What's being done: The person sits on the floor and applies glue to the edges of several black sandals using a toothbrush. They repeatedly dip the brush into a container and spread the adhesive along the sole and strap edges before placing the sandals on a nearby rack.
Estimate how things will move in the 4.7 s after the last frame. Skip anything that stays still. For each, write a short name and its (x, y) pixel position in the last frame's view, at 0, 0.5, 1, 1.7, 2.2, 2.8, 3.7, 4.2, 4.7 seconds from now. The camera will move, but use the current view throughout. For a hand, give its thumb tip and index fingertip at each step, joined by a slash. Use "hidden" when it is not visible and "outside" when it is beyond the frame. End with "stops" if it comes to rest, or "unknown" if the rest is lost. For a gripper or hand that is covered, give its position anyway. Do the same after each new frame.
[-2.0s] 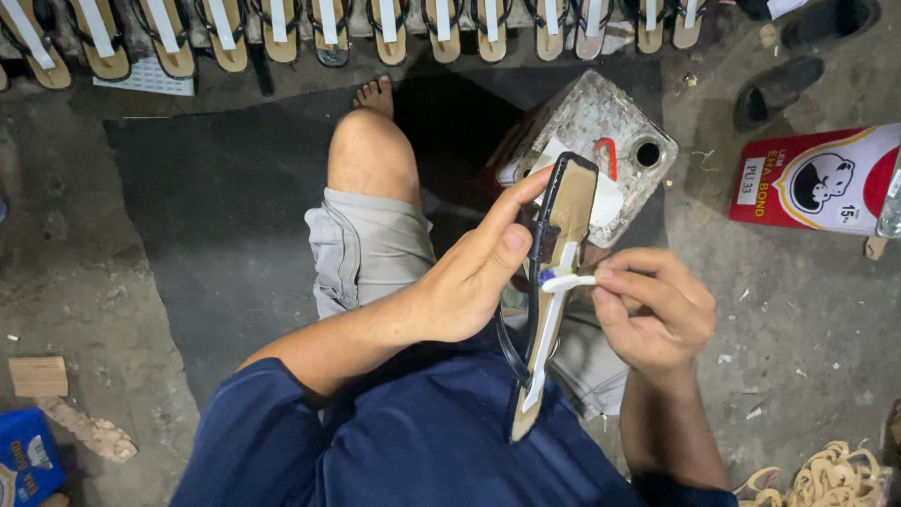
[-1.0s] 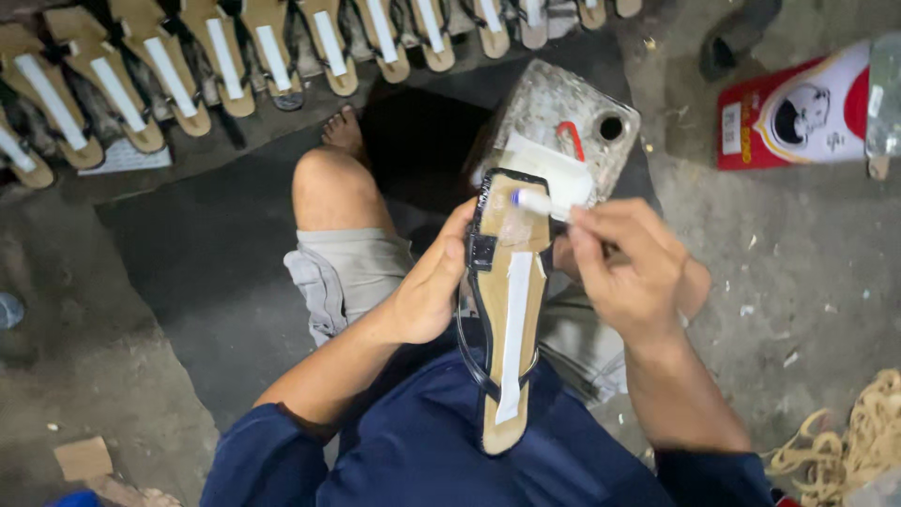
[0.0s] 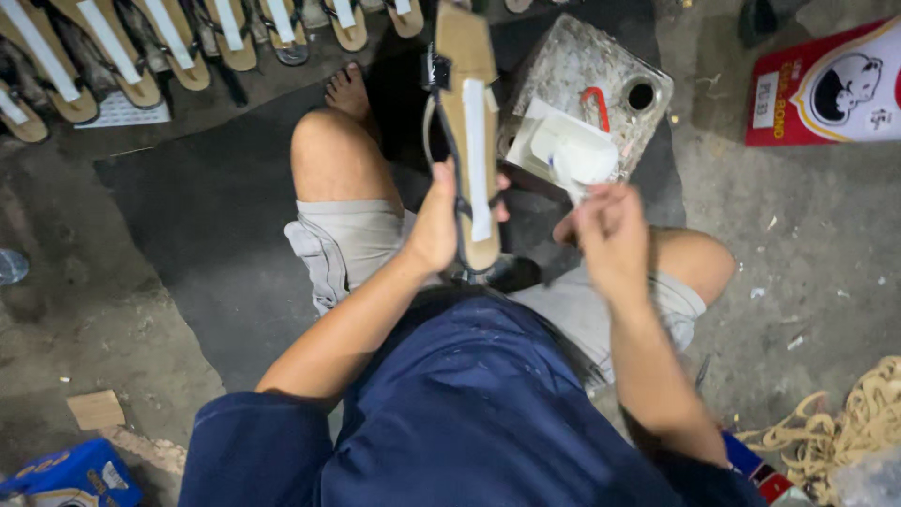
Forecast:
black sandal with tan sole: (469, 141) (445, 173) (526, 199) (527, 197) (518, 170) (488, 166) (507, 173) (473, 156) (519, 184)
white and blue toothbrush: (591, 197) (628, 160) (579, 204) (567, 223) (557, 272) (542, 292) (554, 281) (554, 340) (637, 219)
left hand: (437, 166)/(488, 161) (414, 175)/(461, 178) (481, 219)/(529, 205) (483, 239)/(519, 178) (475, 243)/(505, 155) (456, 227)/(474, 134) (467, 224)/(491, 141) (431, 180)/(471, 136) (510, 233)/(501, 180)
right hand: (577, 204)/(590, 184) (600, 177)/(604, 168) (578, 216)/(587, 198) (565, 227)/(574, 217) (551, 274)/(562, 261) (546, 293)/(552, 281) (551, 284)/(563, 274) (505, 303)/(527, 281) (560, 209)/(587, 202)

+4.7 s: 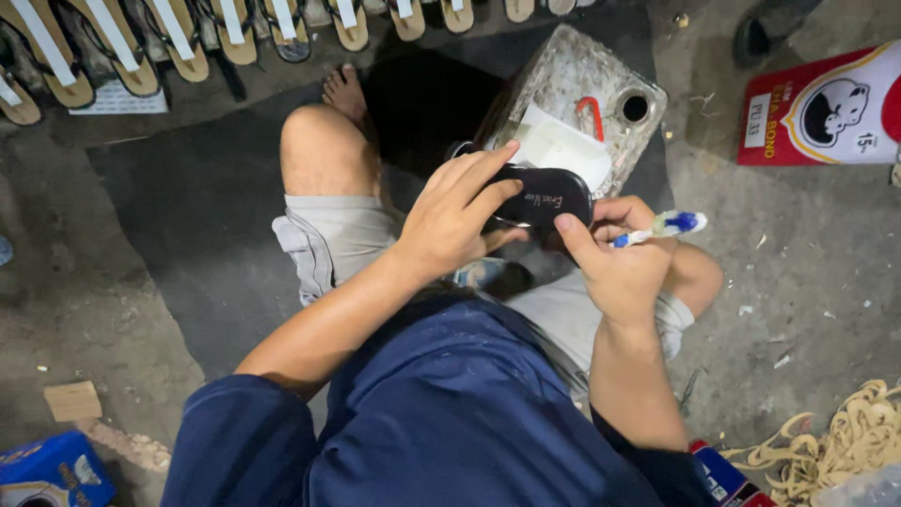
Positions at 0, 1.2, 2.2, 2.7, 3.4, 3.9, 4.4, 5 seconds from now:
black sandal with tan sole: (528, 193) (513, 190) (524, 213) (538, 242) (536, 229) (530, 260) (528, 266) (505, 231)
white and blue toothbrush: (641, 235) (591, 256) (564, 288) (573, 253) (618, 211) (627, 196) (618, 221) (695, 195)
left hand: (516, 240)/(512, 187) (495, 234)/(489, 226) (516, 250)/(512, 220) (526, 299)/(523, 223) (510, 242)/(535, 164) (511, 249)/(554, 171) (516, 248)/(561, 173) (482, 175)/(517, 153)
right hand: (566, 220)/(593, 216) (592, 262)/(591, 241) (554, 291)/(559, 277) (572, 265)/(580, 247) (616, 220)/(627, 203) (628, 202)/(640, 187) (622, 225)/(634, 209) (685, 207)/(693, 181)

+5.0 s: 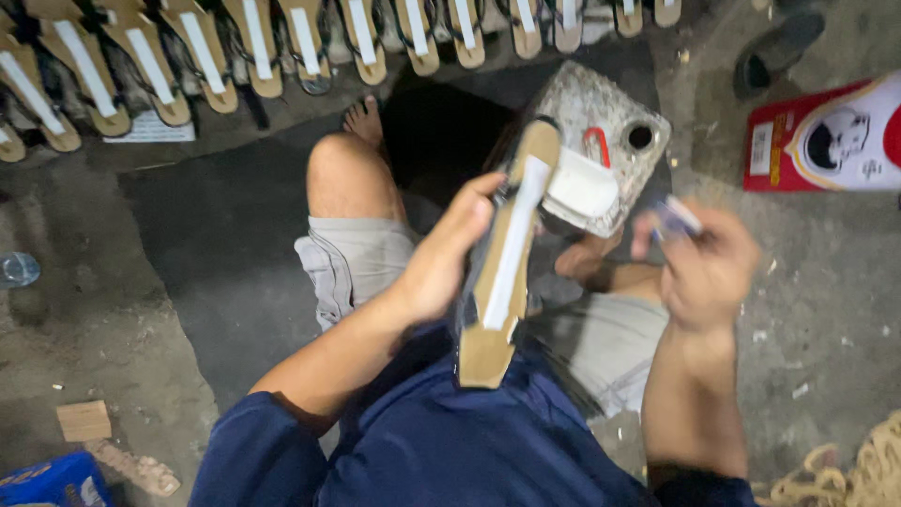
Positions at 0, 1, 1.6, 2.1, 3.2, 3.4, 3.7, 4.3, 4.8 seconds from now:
black sandal with tan sole: (504, 253) (522, 265) (525, 267) (525, 272) (516, 246) (517, 245) (516, 242) (514, 243) (493, 196)
white and blue toothbrush: (680, 221) (576, 246) (575, 259) (575, 243) (553, 299) (549, 310) (556, 305) (550, 306) (617, 212)
left hand: (483, 201)/(515, 182) (500, 231)/(517, 253) (502, 232)/(520, 253) (500, 228)/(521, 252) (492, 224)/(510, 242) (494, 225)/(512, 243) (492, 223)/(512, 240) (484, 213)/(507, 231) (444, 225)/(448, 163)
right hand: (671, 232)/(677, 209) (581, 253)/(583, 242) (581, 258)/(580, 248) (579, 252)/(585, 241) (550, 300)/(561, 290) (549, 309)/(556, 300) (557, 303)/(564, 296) (553, 306)/(560, 297) (606, 262)/(577, 221)

